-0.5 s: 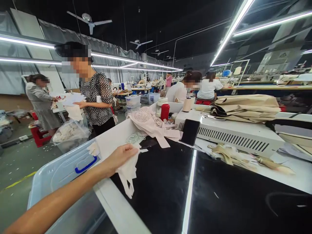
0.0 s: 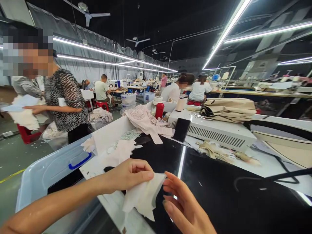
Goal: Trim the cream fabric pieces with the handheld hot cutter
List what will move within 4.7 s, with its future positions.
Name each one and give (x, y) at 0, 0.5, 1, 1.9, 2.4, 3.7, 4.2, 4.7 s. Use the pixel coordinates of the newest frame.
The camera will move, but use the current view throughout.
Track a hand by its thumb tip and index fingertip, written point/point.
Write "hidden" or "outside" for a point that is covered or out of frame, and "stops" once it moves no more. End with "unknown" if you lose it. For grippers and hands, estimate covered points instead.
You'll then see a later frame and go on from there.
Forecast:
cream fabric piece: (144, 194) (145, 189) (155, 205) outside outside outside stops
black handheld hot cutter: hidden hidden outside outside outside (299, 205) (294, 202) (290, 205)
left hand: (159, 175)/(150, 181) (155, 167)/(147, 175) (167, 179)/(158, 187) (201, 232)/(201, 231) outside outside outside outside
right hand: (165, 198)/(163, 177) (149, 219)/(141, 201) (155, 219)/(148, 220) outside unknown

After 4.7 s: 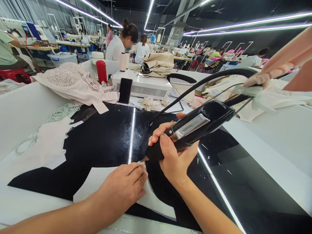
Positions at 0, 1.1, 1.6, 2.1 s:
cream fabric piece: (126, 189) (107, 178) stops
black handheld hot cutter: (190, 130) (251, 156) stops
left hand: (149, 187)/(146, 173) (152, 205)/(154, 183) (149, 202)/(152, 182) (149, 201)/(153, 181)
right hand: (158, 132)/(176, 122) (197, 158)/(215, 141) (199, 158)/(216, 139) (199, 159)/(217, 137)

